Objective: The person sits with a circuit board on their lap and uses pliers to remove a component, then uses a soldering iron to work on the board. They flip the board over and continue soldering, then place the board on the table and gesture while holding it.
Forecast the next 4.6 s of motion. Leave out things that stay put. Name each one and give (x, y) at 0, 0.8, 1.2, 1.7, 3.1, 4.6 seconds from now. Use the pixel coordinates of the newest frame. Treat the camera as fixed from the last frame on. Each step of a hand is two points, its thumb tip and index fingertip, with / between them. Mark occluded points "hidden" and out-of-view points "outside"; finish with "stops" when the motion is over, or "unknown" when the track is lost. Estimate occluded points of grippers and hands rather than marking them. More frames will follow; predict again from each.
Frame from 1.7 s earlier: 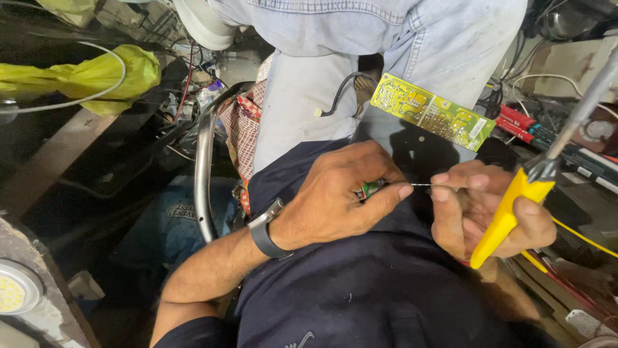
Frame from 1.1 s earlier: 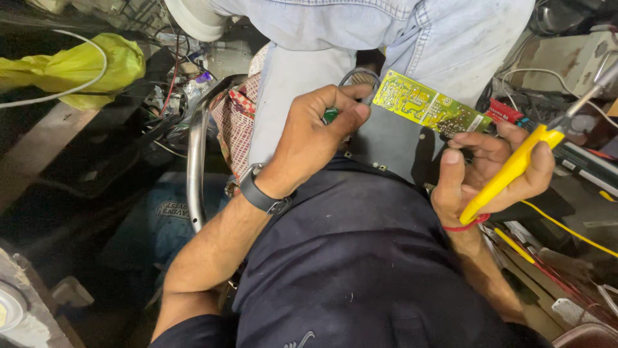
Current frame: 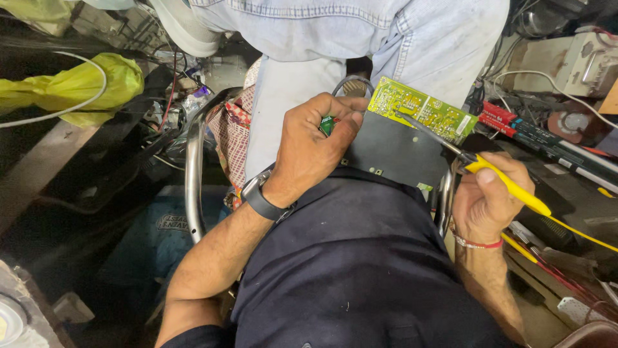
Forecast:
small green solder wire box: (326, 125) (328, 123) (329, 124) (331, 124) (332, 122) (340, 122)
left hand: (356, 117)/(353, 123) (357, 115)/(354, 121) (357, 116)/(357, 118) (359, 118)/(355, 119) (358, 117)/(353, 119) (369, 119)/(366, 115)
right hand: (488, 174)/(486, 162) (480, 173)/(484, 156) (472, 175)/(482, 161) (468, 177)/(480, 164) (461, 179)/(482, 167) (494, 182)/(498, 167)

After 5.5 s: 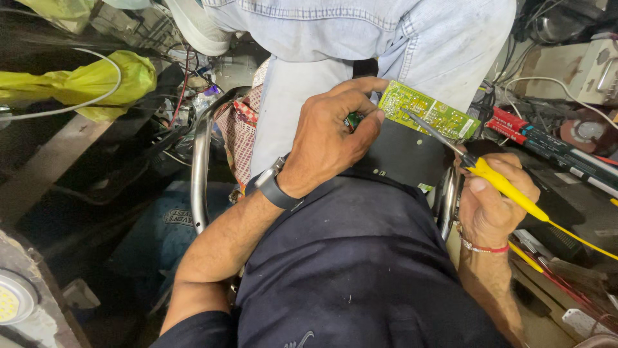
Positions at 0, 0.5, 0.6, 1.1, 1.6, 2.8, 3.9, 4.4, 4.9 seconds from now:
yellow-handled soldering iron: (485, 171) (486, 171) (487, 170) (490, 164) (491, 161) (528, 152) (491, 166) (481, 165) (469, 169)
small green solder wire box: (353, 120) (360, 121) (360, 122) (361, 123) (363, 124) (345, 121) (359, 117) (361, 117) (366, 120)
left hand: (378, 114)/(374, 116) (382, 115)/(376, 116) (383, 115)/(378, 115) (382, 116)/(378, 114) (385, 116)/(379, 116) (373, 116)/(367, 116) (387, 112)/(384, 111) (387, 110)/(384, 109) (387, 107)/(384, 103)
right hand: (477, 182)/(490, 169) (473, 184)/(489, 169) (474, 184)/(492, 168) (487, 179)/(493, 162) (489, 177)/(491, 160) (527, 172)/(531, 154) (488, 181)/(496, 163) (477, 182)/(483, 166) (460, 183)/(471, 162)

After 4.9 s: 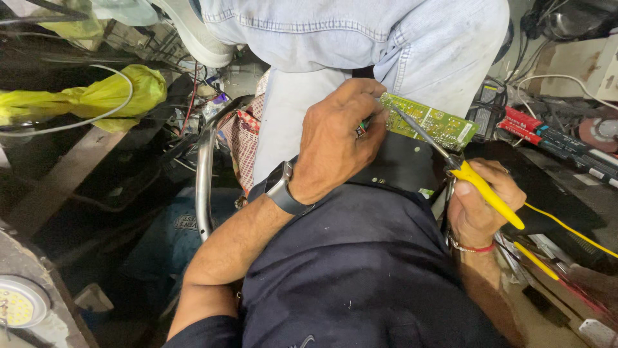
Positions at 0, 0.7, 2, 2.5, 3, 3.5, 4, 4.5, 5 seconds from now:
yellow-handled soldering iron: (467, 174) (460, 175) outside outside stops
small green solder wire box: (362, 128) hidden (289, 135) (341, 105) (459, 127) outside outside stops
orange and green circuit board with black backing sheet: (411, 144) (413, 145) (424, 174) (424, 174) (424, 174) (411, 156) (417, 158) (408, 165) (410, 167)
left hand: (382, 114)/(379, 110) (382, 122)/(382, 108) (317, 125)/(314, 118) (358, 138)/(325, 47) (435, 159)/(487, 97) (352, 159)/(347, 141) (366, 164)/(359, 152) (376, 167)/(384, 140) (371, 170)/(385, 138)
right hand: (463, 186)/(475, 165) (454, 185)/(470, 169) outside outside (419, 142)/(438, 70) unknown

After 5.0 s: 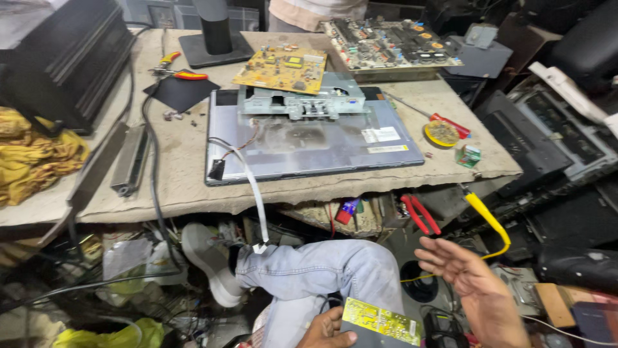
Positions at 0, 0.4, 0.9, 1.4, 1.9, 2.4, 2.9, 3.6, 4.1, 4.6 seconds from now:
orange and green circuit board with black backing sheet: (379, 329) (380, 333) (381, 331) (370, 330) (384, 321) (369, 279) (388, 246) (383, 244) (379, 246) (383, 254)
left hand: (353, 334)/(358, 311) (353, 340)/(360, 314) (348, 333)/(357, 313) (358, 338)/(362, 309) (358, 334)/(357, 293) (374, 329)/(388, 309) (325, 272)/(321, 252) (335, 282)/(332, 261) (330, 278)/(329, 259) (337, 282)/(335, 261)
right hand: (462, 266)/(437, 242) (477, 199)/(455, 176) (522, 270)/(610, 247) (390, 313)/(409, 279) (462, 329)/outside (413, 269)/(383, 261) (431, 251)/(407, 235) (419, 268)/(397, 247) (415, 272)/(394, 255) (421, 260)/(402, 244)

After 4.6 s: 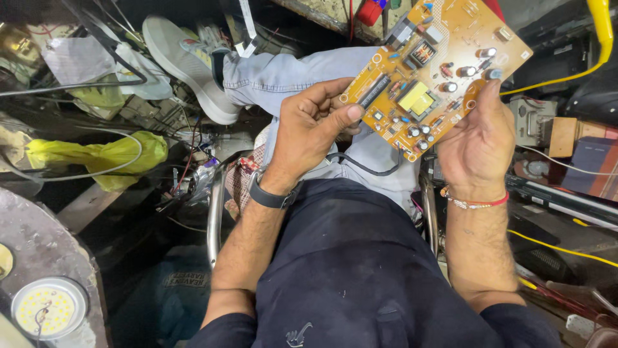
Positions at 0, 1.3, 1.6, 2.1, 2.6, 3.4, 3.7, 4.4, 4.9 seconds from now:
orange and green circuit board with black backing sheet: (435, 73) (426, 61) (429, 70) (428, 70) (415, 81) (419, 133) (409, 174) (398, 174) (399, 169)
left hand: (356, 110)/(355, 82) (357, 111)/(356, 81) (354, 109)/(355, 79) (353, 107)/(354, 78) (358, 108)/(354, 86) (368, 128)/(370, 113) (368, 150)/(374, 142) (361, 149)/(362, 143) (359, 148)/(361, 139)
right hand: (499, 84)/(468, 59) (466, 82)/(443, 61) (467, 84)/(443, 65) (467, 84)/(443, 64) (458, 90)/(431, 77) outside outside outside outside

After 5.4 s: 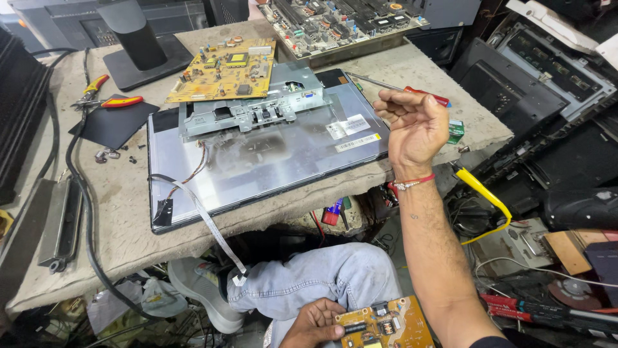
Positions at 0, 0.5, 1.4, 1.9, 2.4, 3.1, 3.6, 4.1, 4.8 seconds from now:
orange and green circuit board with black backing sheet: (383, 331) (375, 321) (382, 320) (381, 326) (384, 332) (380, 335) (383, 332) stops
right hand: (432, 102)/(397, 100) (413, 107)/(386, 113) (486, 126)/(444, 154) (403, 136)/(393, 159) (397, 133)/(385, 155) (467, 157)/(395, 133) (306, 263)/(324, 265) (371, 122)/(367, 153) (365, 121)/(365, 152)

